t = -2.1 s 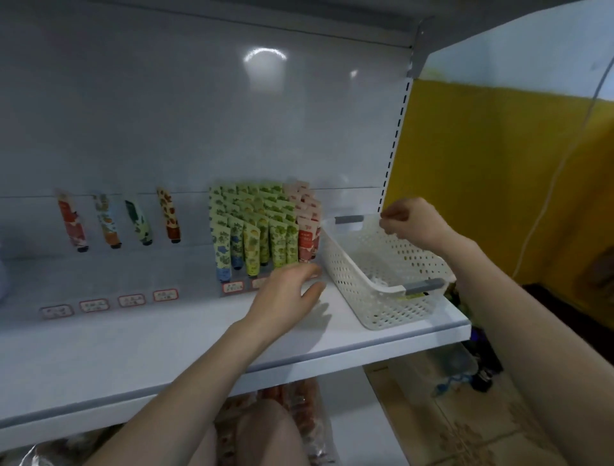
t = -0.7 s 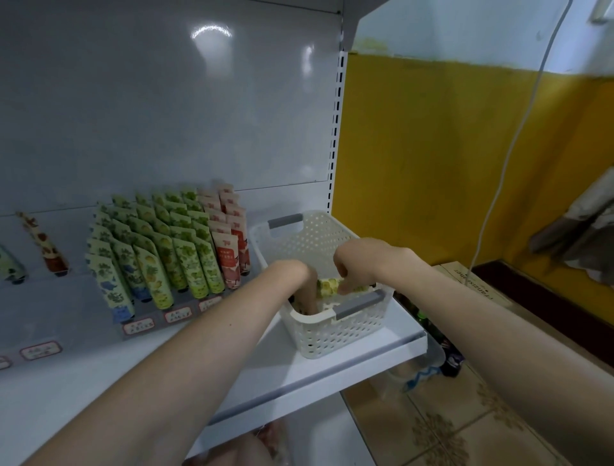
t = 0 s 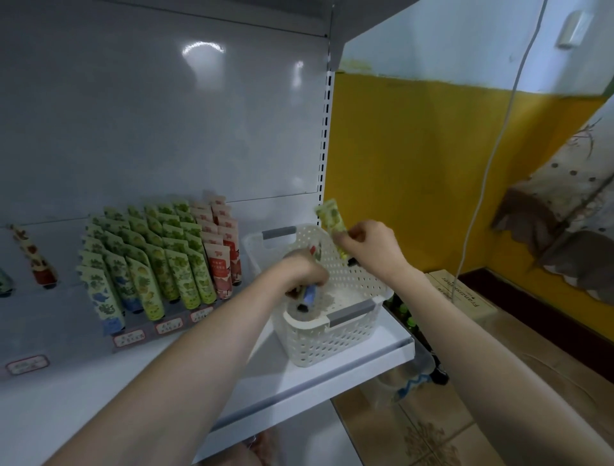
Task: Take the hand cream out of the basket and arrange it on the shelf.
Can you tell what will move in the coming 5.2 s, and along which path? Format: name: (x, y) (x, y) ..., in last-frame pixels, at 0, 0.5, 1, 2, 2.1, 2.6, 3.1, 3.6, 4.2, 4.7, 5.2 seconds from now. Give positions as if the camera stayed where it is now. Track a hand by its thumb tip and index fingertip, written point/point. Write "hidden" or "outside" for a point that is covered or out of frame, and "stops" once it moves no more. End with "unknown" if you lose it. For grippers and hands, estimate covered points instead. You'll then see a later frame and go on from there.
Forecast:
yellow-green hand cream tube: (336, 229) (274, 237) (115, 366) (168, 281) (166, 281) (172, 280) (168, 282) stops
green and blue hand cream tube: (309, 291) (229, 244) (64, 353) (16, 413) (22, 410) (31, 404) (30, 403) (5, 381) (49, 387) (140, 287) (126, 290)
pink and red hand cream tube: (313, 254) (215, 194) (40, 278) outside outside (0, 342) (1, 339) outside outside outside outside
left hand: (318, 279)/(315, 277) (261, 229)/(245, 214) (107, 335)/(77, 314) (46, 385)/(20, 375) (52, 382)/(25, 371) (59, 378)/(35, 369) (61, 376)/(39, 362) (31, 349)/(23, 344) (9, 347)/outside (11, 359)/(18, 357) outside
right hand: (333, 232)/(346, 246) (270, 247)/(278, 233) (117, 376)/(116, 368) (165, 289)/(177, 285) (164, 289)/(175, 285) (173, 289)/(185, 279) (170, 291)/(180, 285) (29, 414)/(24, 411) (40, 418)/(40, 400) (131, 308)/(146, 302) (131, 311)/(134, 317)

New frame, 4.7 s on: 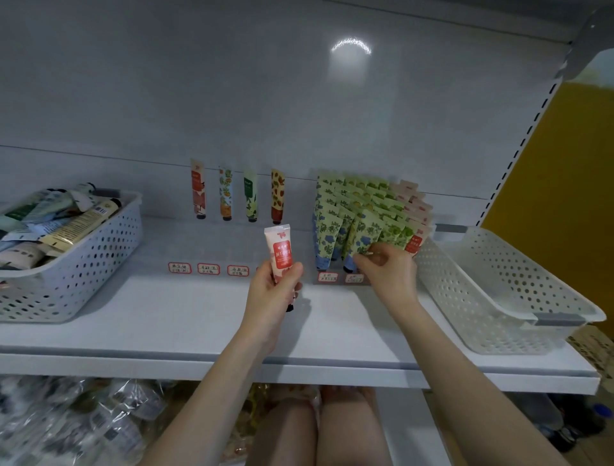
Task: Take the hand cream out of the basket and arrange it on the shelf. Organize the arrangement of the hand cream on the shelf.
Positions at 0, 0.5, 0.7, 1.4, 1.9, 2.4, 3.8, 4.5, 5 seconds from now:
green and blue hand cream tube: (362, 240) (342, 240) stops
pink and red hand cream tube: (282, 261) (271, 268) (272, 268) (275, 270) (275, 269) (279, 268) (419, 262) (439, 233) (425, 250)
left hand: (299, 261)/(298, 262) (288, 268)/(286, 266) (288, 269)/(286, 266) (291, 270)/(290, 269) (293, 269)/(290, 268) (296, 270)/(295, 269) (379, 299)/(375, 285) (388, 310)/(378, 320) (387, 310)/(378, 317)
right hand: (357, 254)/(363, 253) (343, 256)/(347, 262) (343, 248)/(347, 248) (343, 222)/(350, 228) (338, 217)/(338, 220) (342, 219)/(343, 223) (434, 242)/(437, 244) (458, 210)/(453, 216) (436, 226)/(436, 235)

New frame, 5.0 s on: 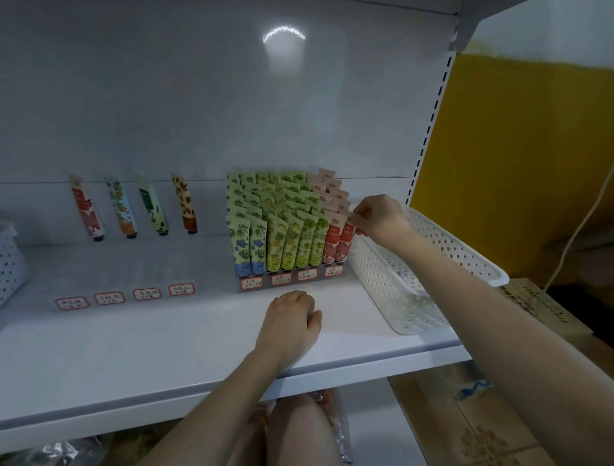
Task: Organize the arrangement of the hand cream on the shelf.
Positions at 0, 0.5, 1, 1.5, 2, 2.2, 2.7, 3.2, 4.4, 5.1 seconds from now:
left hand: (315, 307)/(306, 317) (317, 305)/(307, 316) (317, 305)/(307, 315) (317, 306)/(307, 316) (312, 306)/(303, 316) (267, 328)/(259, 326) (111, 390)/(109, 359) outside outside outside
right hand: (352, 213)/(355, 221) (352, 215)/(353, 221) (350, 213)/(353, 220) (352, 209)/(355, 210) (362, 214)/(366, 203) (336, 236)/(336, 238) (220, 320)/(233, 321) (20, 376)/(54, 343) outside outside

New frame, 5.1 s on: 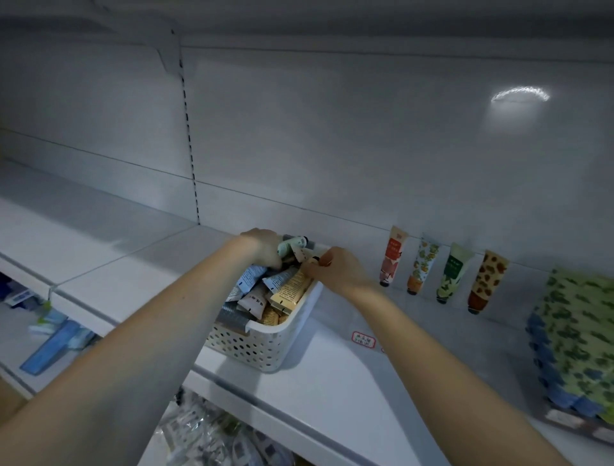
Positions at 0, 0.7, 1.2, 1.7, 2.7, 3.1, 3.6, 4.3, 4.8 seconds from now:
cream and brown spotted hand cream tube: (294, 289) (286, 297) (297, 272) (340, 336) (388, 347) (396, 330) (462, 303) (473, 277) (468, 280)
light blue and orange hand cream tube: (249, 279) (234, 282) (222, 274) (269, 355) (292, 367) (296, 367) (309, 363) (318, 370) (334, 369)
pale green hand cream tube: (290, 246) (279, 243) (209, 205) (245, 265) (285, 283) (288, 285) (303, 284) (313, 293) (332, 291)
left hand: (279, 267)/(270, 261) (261, 250)/(252, 251) (228, 235)/(231, 239) (299, 303)/(291, 301) (316, 313)/(314, 311) (318, 314)/(317, 314) (332, 315)/(331, 315) (341, 322)/(337, 324) (360, 320)/(357, 323)
right hand: (304, 265)/(323, 275) (286, 273)/(298, 273) (317, 261)/(329, 247) (353, 365)/(370, 340) (378, 362)/(382, 347) (398, 322)/(405, 314) (469, 291)/(474, 298) (487, 264)/(494, 261) (480, 266)/(485, 259)

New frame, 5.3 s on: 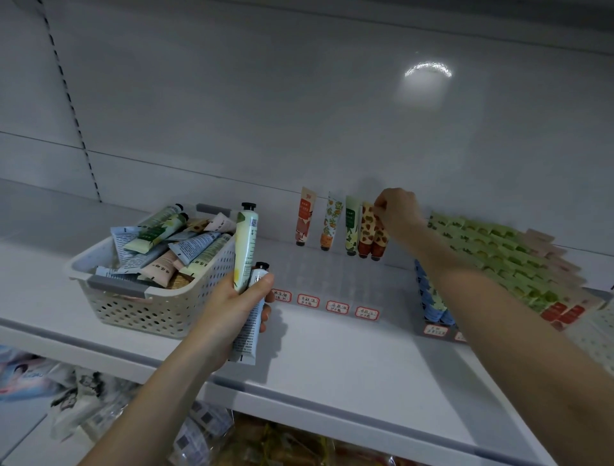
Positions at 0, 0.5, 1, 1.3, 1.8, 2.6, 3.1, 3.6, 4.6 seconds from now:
right hand: (381, 203)/(377, 207) (378, 204)/(377, 207) (358, 188)/(362, 192) (361, 199)/(363, 201) (362, 202)/(365, 204) (377, 200)/(374, 202) (374, 199)/(373, 202) (375, 190)/(372, 195) (368, 193)/(370, 197)

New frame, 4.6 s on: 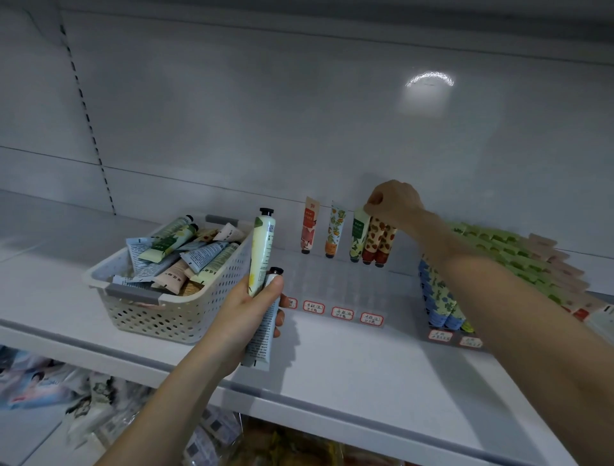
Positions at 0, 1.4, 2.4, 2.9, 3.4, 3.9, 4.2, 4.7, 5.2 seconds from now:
light blue and orange hand cream tube: (264, 322) (292, 297) (327, 284) (333, 228) (318, 230) stops
pale green hand cream tube: (261, 252) (264, 262) (246, 254) stops
left hand: (283, 274)/(282, 277) (273, 292)/(280, 297) (259, 278)/(261, 289) (238, 252)/(256, 284) stops
right hand: (370, 201)/(372, 205) (320, 260)/(303, 253) (323, 282)/(324, 280) (338, 210)/(344, 211) (332, 218)/(334, 224) (335, 210)/(337, 222) (338, 206)/(340, 221) (332, 205)/(333, 218) (327, 206)/(331, 218)

